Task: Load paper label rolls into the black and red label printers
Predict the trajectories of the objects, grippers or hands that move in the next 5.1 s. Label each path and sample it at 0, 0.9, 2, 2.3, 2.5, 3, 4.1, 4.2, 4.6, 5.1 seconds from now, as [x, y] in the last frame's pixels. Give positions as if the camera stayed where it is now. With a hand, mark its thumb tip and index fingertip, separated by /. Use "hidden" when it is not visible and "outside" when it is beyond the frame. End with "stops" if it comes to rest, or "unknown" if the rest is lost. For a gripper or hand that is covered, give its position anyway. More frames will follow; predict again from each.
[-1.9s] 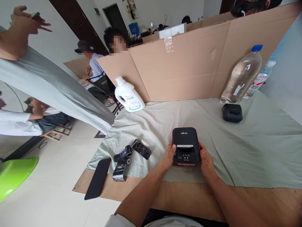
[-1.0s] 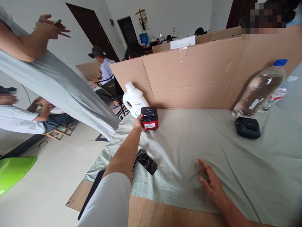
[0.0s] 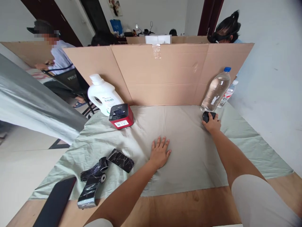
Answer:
small black label printer: [209, 117] [166, 157] stops
white label roll with black tail: hidden hidden hidden hidden hidden [168, 151] [169, 147] [158, 155] [123, 181] [122, 180]
black marbled label roll: [95, 169] [95, 169] [95, 169] [95, 169] [95, 169] [95, 169] [95, 169] [95, 169] [95, 169] [93, 161]
left hand: [170, 151]/[169, 141] [160, 148]/[162, 141] [161, 155]/[164, 141] [162, 155]/[163, 144] [162, 155]/[160, 149] [162, 148]/[163, 142] [167, 151]/[168, 146] [157, 158]/[159, 152] [121, 180]/[123, 173] [97, 168]/[100, 151]
right hand: [202, 120]/[210, 114] [167, 165]/[168, 156] [171, 159]/[178, 146] [176, 156]/[178, 150] [175, 157]/[176, 148] [175, 156]/[175, 152] stops

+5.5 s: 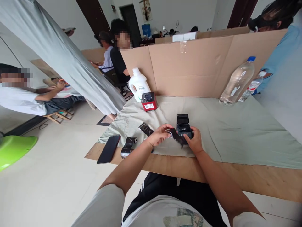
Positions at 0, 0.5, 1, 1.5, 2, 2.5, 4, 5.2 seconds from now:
small black label printer: [184, 127] [183, 128] [183, 129] [183, 129] [183, 128] [184, 131] [183, 136] [225, 106]
black marbled label roll: [174, 134] [185, 132] [186, 132] [186, 134] [184, 132] hidden hidden hidden
left hand: [172, 135]/[173, 128] [179, 126]/[186, 127] [179, 125]/[183, 126] [181, 130]/[183, 130] [178, 125]/[181, 123] [177, 124]/[180, 122] [177, 130]/[182, 130] [187, 147]/[191, 138]
right hand: [185, 133]/[190, 127] [189, 135]/[185, 131] [191, 136]/[186, 129] [190, 138]/[188, 131] [184, 137]/[187, 130] [193, 135]/[189, 131] [191, 137]/[184, 134] [219, 110]/[227, 105]

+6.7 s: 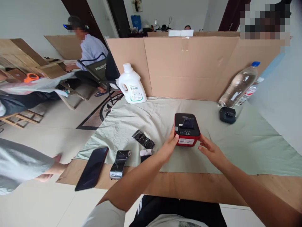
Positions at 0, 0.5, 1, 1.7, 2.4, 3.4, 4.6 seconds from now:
red and black label printer: [186, 129] [194, 145] stops
black marbled label roll with white core: [120, 163] [120, 163] [120, 163] [120, 163] [120, 163] [120, 163] [113, 182]
black label roll with long tail: hidden hidden hidden [195, 149] [192, 149] [137, 160] [138, 153]
left hand: [178, 134]/[176, 126] [183, 152]/[179, 142] [183, 150]/[184, 133] unknown
right hand: [198, 146]/[197, 132] [211, 159]/[210, 147] [202, 152]/[199, 153] [203, 154]/[206, 140] [212, 156]/[203, 143] [209, 154]/[202, 143] [206, 153]/[203, 144]

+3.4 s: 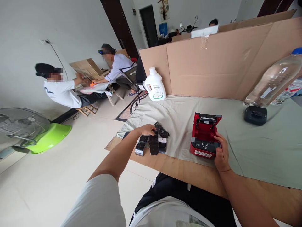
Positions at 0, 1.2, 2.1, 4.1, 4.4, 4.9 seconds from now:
red and black label printer: [205, 137] [204, 137] [205, 135] [207, 137] [198, 132] [163, 98]
black marbled label roll with white core: [142, 144] [136, 154] [199, 142] hidden hidden hidden
left hand: [154, 135]/[156, 134] [139, 153]/[143, 151] [204, 136]/[206, 133] [196, 132]/[195, 126] [188, 125]/[191, 123] [159, 94]/[162, 95]
right hand: [218, 147]/[214, 137] [216, 146]/[214, 137] [204, 150]/[206, 144] [226, 147]/[218, 135] [218, 150]/[214, 134] [202, 147]/[202, 136]

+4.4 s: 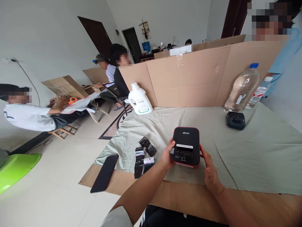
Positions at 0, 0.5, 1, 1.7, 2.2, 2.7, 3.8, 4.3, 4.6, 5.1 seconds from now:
red and black label printer: [185, 147] [149, 113] [146, 115] stops
small black label printer: [235, 120] [235, 120] [235, 120] [232, 115] [221, 123] [193, 151] stops
left hand: [175, 141]/[178, 137] [143, 109]/[146, 110] [137, 110]/[138, 111] [193, 154]/[192, 144] [193, 155]/[191, 144] [180, 148]/[185, 144] [183, 150]/[185, 140] [183, 151]/[186, 139] [184, 151]/[186, 141] [183, 146]/[183, 142]
right hand: [207, 167]/[201, 148] [192, 162]/[191, 150] [190, 162]/[188, 152] [221, 118]/[230, 114] [217, 128]/[226, 119] [187, 158]/[195, 146] [193, 153]/[199, 141] [193, 152]/[201, 141] [197, 150]/[201, 146] [199, 149]/[198, 140]

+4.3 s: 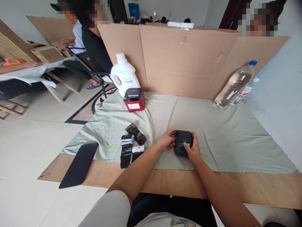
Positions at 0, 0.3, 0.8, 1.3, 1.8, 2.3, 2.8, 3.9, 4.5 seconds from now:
small black label printer: [184, 143] [183, 142] [184, 141] [186, 142] [186, 143] [185, 142] [185, 141] [188, 140] [191, 145]
white label roll with black tail: [138, 152] [138, 152] [138, 152] [138, 152] [138, 152] [138, 152] [139, 153] [186, 139] hidden
black marbled label roll: hidden hidden [184, 139] [186, 140] [187, 138] [117, 155] [109, 162] stops
left hand: [176, 140]/[178, 128] [176, 140]/[179, 130] [176, 135]/[176, 131] [187, 136]/[188, 135] [186, 138]/[188, 133] [123, 153]/[125, 144] [136, 150]/[139, 146] [185, 127]/[185, 127] [182, 141]/[185, 137]
right hand: [185, 142]/[193, 131] [189, 139]/[193, 136] [192, 139]/[191, 130] [193, 139]/[191, 131] [194, 139]/[191, 131] [193, 139]/[190, 132] [193, 139]/[190, 133] [190, 144]/[187, 143] [196, 141]/[192, 137]

